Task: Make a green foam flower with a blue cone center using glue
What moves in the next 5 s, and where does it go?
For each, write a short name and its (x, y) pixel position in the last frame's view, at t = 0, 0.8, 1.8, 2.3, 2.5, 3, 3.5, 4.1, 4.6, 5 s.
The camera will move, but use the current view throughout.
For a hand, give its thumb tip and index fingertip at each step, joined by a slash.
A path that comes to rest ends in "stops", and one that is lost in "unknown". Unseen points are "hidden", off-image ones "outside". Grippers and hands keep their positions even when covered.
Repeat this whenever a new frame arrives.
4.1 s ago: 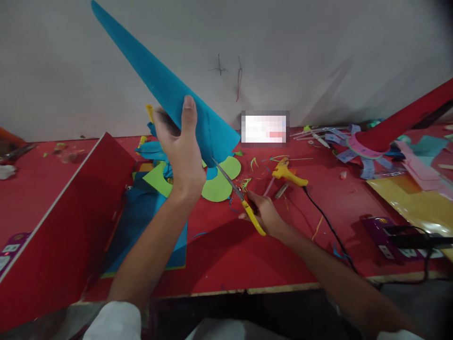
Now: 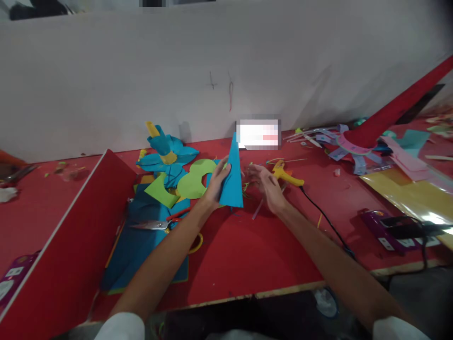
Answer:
blue foam cone: (233, 176) (256, 168) (249, 172) (249, 172) (248, 173) (246, 173) (247, 175) (251, 167) (251, 171) (250, 171)
left hand: (232, 164)/(233, 157) (227, 162)/(224, 173) (221, 166)/(223, 171) (219, 163)/(218, 175) (220, 163)/(219, 175) (213, 164)/(218, 172) (220, 163)/(216, 178) (220, 162)/(220, 170) (220, 164)/(219, 175) (223, 167)/(221, 177)

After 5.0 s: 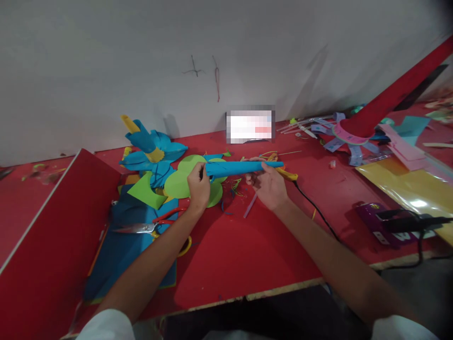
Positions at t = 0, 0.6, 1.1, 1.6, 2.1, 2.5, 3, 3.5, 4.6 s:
left hand: (209, 164)/(208, 175) (206, 161)/(206, 176) (205, 161)/(200, 176) (205, 161)/(203, 177) (206, 161)/(205, 176) (213, 163)/(214, 168) (211, 163)/(210, 173) (203, 161)/(208, 167) (206, 160)/(206, 172)
right hand: (261, 162)/(255, 159) (259, 167)/(256, 164) (256, 167)/(252, 164) (253, 169)/(249, 164) (255, 166)/(252, 164) (260, 164)/(262, 160) (259, 166)/(256, 163) (255, 169)/(255, 165) (253, 170)/(252, 165)

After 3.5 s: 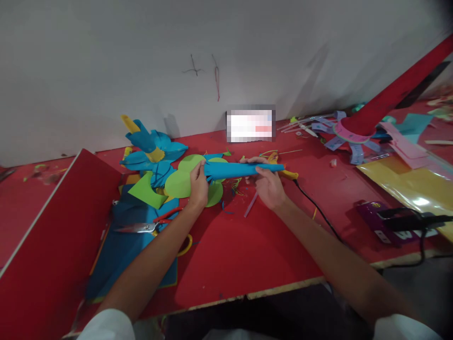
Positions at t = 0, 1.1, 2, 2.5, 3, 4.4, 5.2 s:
left hand: (203, 161)/(208, 166) (206, 160)/(206, 171) (215, 161)/(208, 175) (205, 159)/(208, 170) (214, 162)/(209, 177) (212, 160)/(204, 176) (202, 161)/(203, 163)

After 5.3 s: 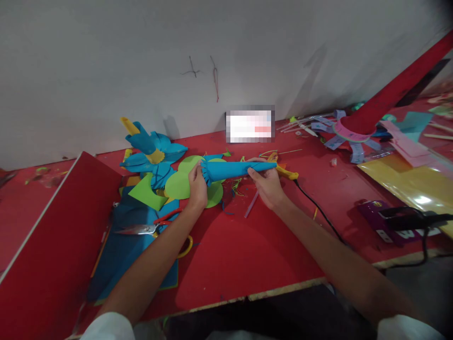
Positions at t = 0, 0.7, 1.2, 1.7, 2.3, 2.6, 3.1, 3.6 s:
left hand: (200, 161)/(203, 164) (212, 162)/(207, 176) (212, 161)/(208, 176) (203, 160)/(205, 167) (207, 164)/(206, 167) (203, 163)/(206, 170) (205, 160)/(203, 176) (206, 160)/(202, 176)
right hand: (247, 169)/(251, 162) (248, 169)/(252, 161) (253, 165)/(253, 160) (259, 162)/(260, 159) (252, 167)/(256, 160) (251, 167)/(255, 160) stops

